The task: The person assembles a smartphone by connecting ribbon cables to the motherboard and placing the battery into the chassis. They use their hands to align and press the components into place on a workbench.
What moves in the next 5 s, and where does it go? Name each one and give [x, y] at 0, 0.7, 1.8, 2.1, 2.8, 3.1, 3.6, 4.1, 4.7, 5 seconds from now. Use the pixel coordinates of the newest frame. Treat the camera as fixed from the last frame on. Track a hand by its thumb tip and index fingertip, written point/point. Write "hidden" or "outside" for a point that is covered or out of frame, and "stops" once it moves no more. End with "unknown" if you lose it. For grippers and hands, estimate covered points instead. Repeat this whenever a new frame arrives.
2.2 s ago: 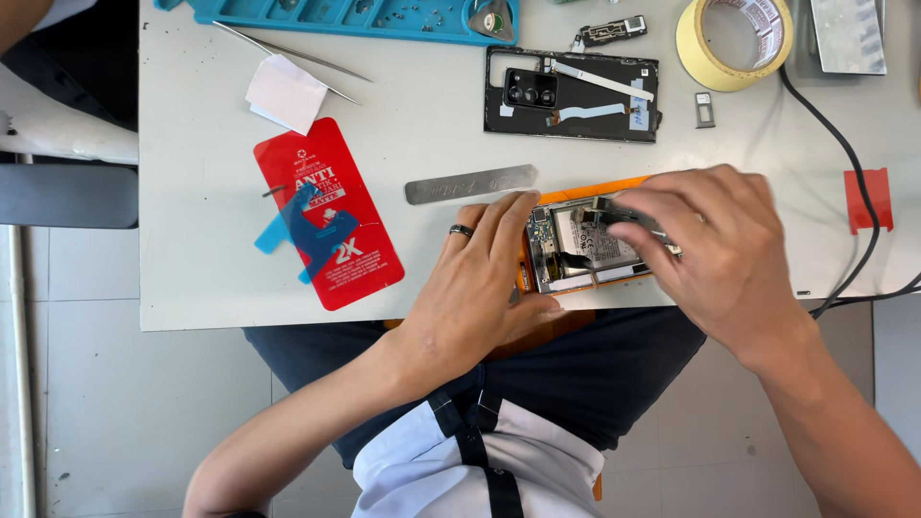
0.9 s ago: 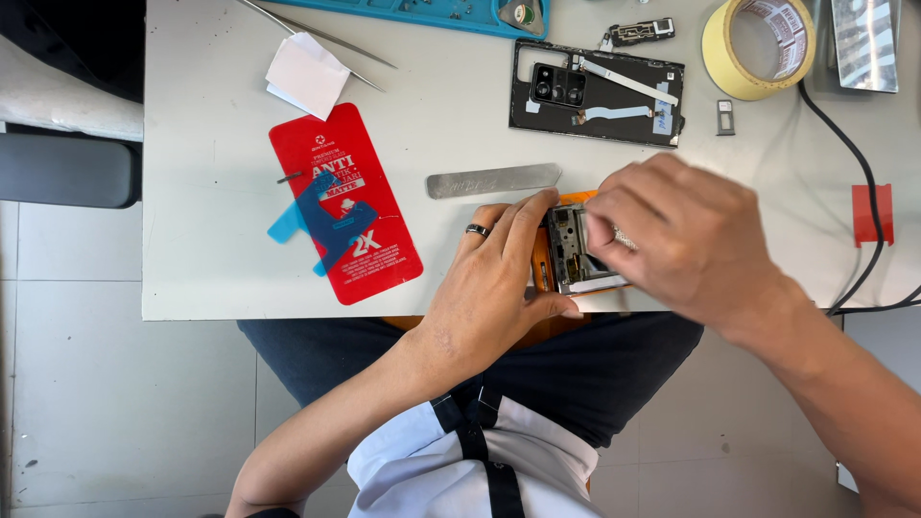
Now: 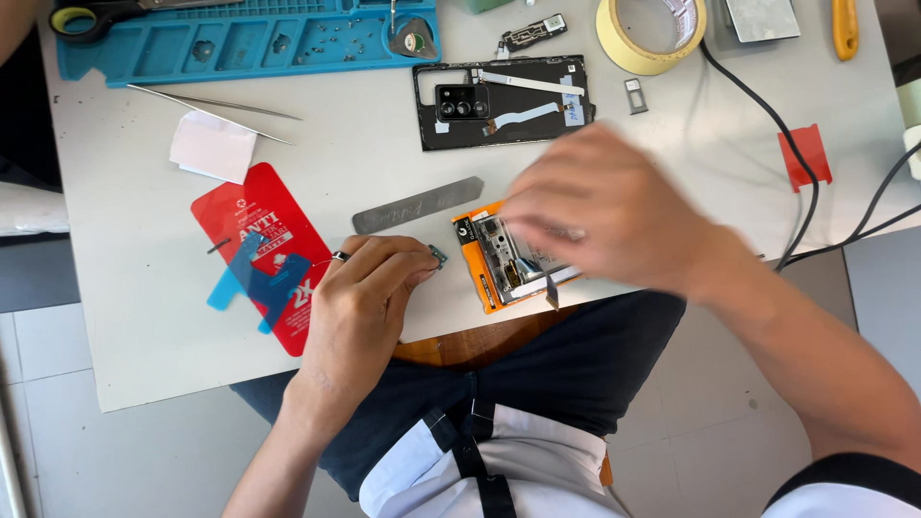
small green circuit board: [436, 258] [424, 256] [413, 251] stops
wide black ribbon cable: hidden [580, 211] [533, 239] stops
left hand: [423, 266]/[430, 261] [420, 275]/[425, 245] [476, 290]/[483, 259] [484, 288]/[490, 265] [475, 278]/[486, 252] [467, 271]/[478, 267] [470, 273]/[484, 257] [467, 280]/[489, 259] [491, 306]/[489, 261] [409, 266]/[406, 231]
right hand: [502, 223]/[510, 226] [568, 216]/[571, 190] [516, 265]/[502, 253] [521, 247]/[502, 240] [532, 262]/[506, 253] [525, 263]/[505, 257] [520, 257]/[503, 240] [563, 249]/[545, 240] [576, 254]/[548, 245] [582, 256]/[567, 235]

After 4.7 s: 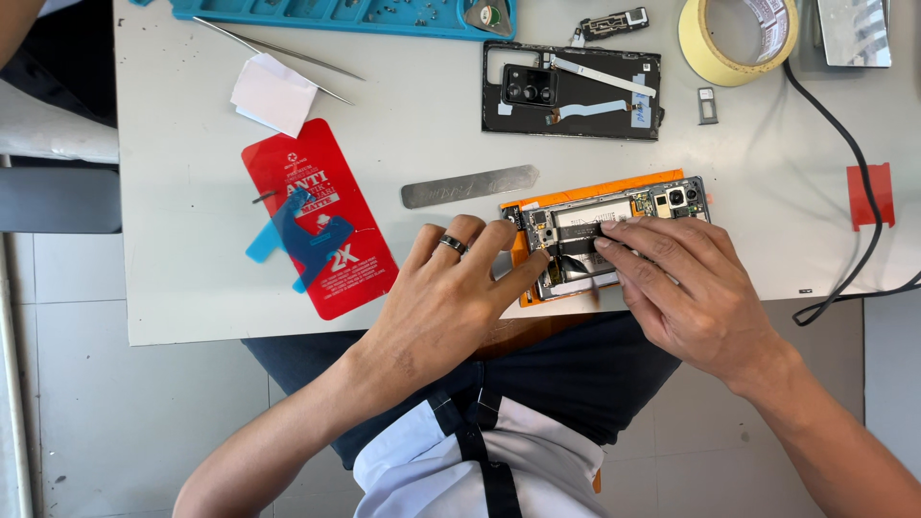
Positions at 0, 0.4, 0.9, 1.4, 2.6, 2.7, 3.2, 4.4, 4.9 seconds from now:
small green circuit board: [463, 232] [463, 232] hidden hidden [468, 235] [466, 237] hidden [535, 231] [542, 240]
left hand: [529, 300]/[537, 254] [456, 247]/[460, 210] [510, 263]/[542, 248] [557, 234]/[543, 237] [444, 230]/[461, 220] [457, 236]/[463, 225] [526, 213]/[533, 186] [536, 249]/[527, 217] [543, 253]/[531, 224]
right hand: [626, 260]/[600, 247] [635, 264]/[622, 240] [635, 261]/[614, 247] [616, 266]/[606, 247] [643, 265]/[625, 250] [649, 263]/[628, 251] [554, 232]/[553, 212] [607, 224]/[604, 217] [606, 226]/[603, 218]

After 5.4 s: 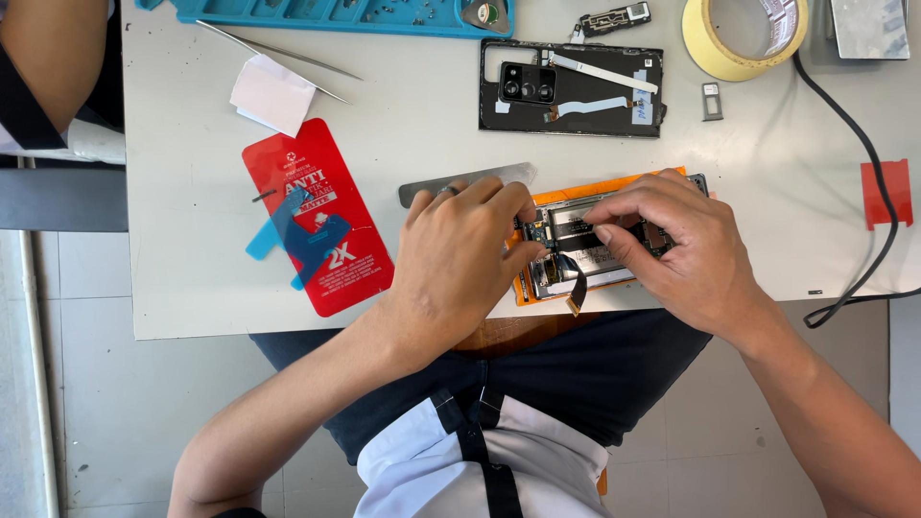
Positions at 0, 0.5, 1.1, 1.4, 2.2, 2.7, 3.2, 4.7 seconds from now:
small green circuit board: [540, 235] [539, 237] [537, 230] [532, 232] [528, 230] [530, 229] [525, 225] [522, 223]
left hand: [543, 247]/[522, 220] [522, 228]/[517, 218] [532, 236]/[522, 233] [518, 269]/[523, 248] [491, 244]/[514, 239] [475, 262]/[491, 247] [494, 267]/[515, 251] [494, 259]/[515, 238]
right hand: [597, 224]/[592, 217] [593, 234]/[585, 229] [547, 239]/[545, 235] [543, 236]/[541, 236] [571, 231]/[548, 238] [575, 243]/[532, 239] [559, 239]/[530, 234] [542, 238]/[545, 240]

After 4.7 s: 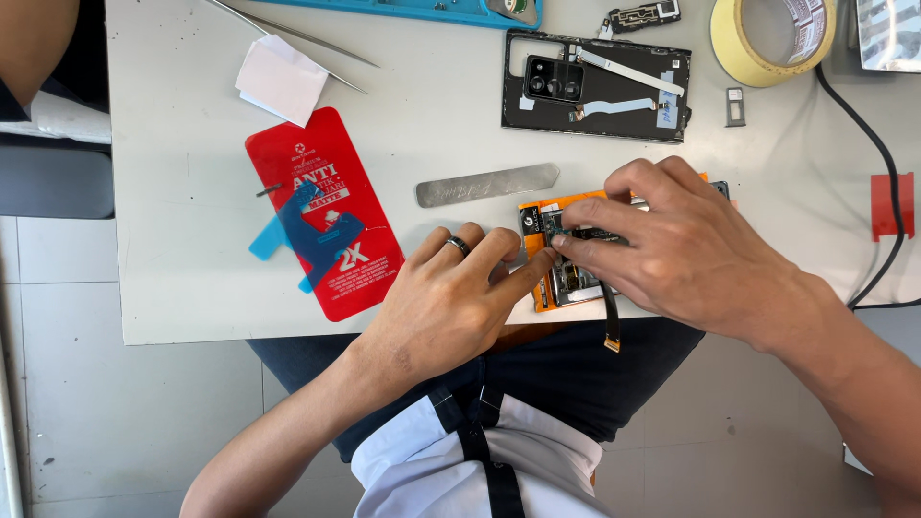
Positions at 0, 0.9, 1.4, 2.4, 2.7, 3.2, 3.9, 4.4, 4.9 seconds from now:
small green circuit board: [555, 232] [567, 232] [571, 233] [578, 235] [574, 235] [569, 235] [564, 236] [564, 235] [569, 243]
left hand: [527, 268]/[549, 248] [531, 276]/[564, 228] [538, 242]/[575, 231] [548, 274]/[573, 248] [552, 279]/[572, 249] [556, 304]/[566, 246] [565, 329]/[564, 249] [553, 301]/[561, 255] [543, 290]/[560, 255]
right hand: [574, 247]/[577, 249] [627, 244]/[592, 232] [632, 256]/[596, 233] [627, 264]/[602, 233] [623, 262]/[591, 233] [646, 243]/[587, 234] [616, 239]/[596, 252] [603, 239]/[582, 244] [669, 237]/[585, 230]

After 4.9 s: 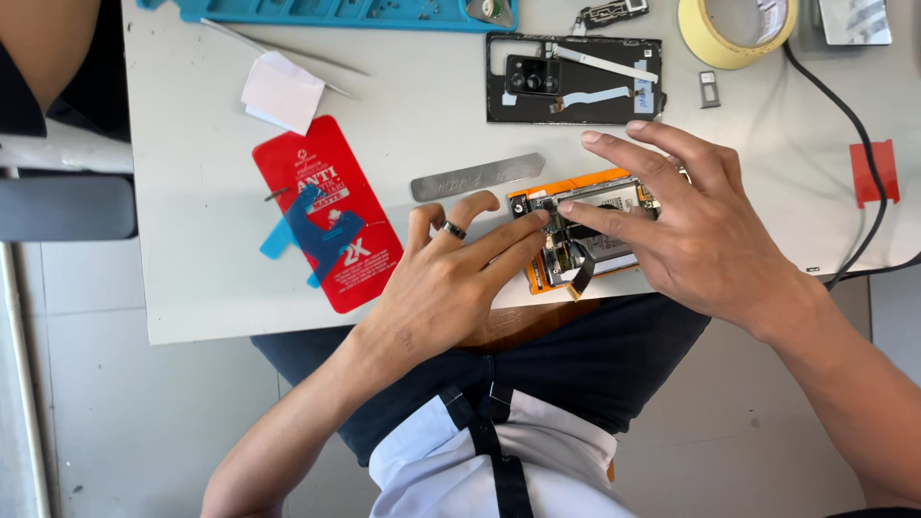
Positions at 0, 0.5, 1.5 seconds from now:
opened smartphone chassis: [619, 229] [619, 229] [653, 246]
small green circuit board: [547, 220] [557, 221] [610, 276]
wide black ribbon cable: [589, 226] [601, 221] [651, 250]
left hand: [527, 267]/[540, 233] [488, 242]/[524, 207] [673, 328]/[613, 248]
right hand: [643, 209]/[562, 207] [664, 211]/[605, 204] [668, 299]/[640, 296]

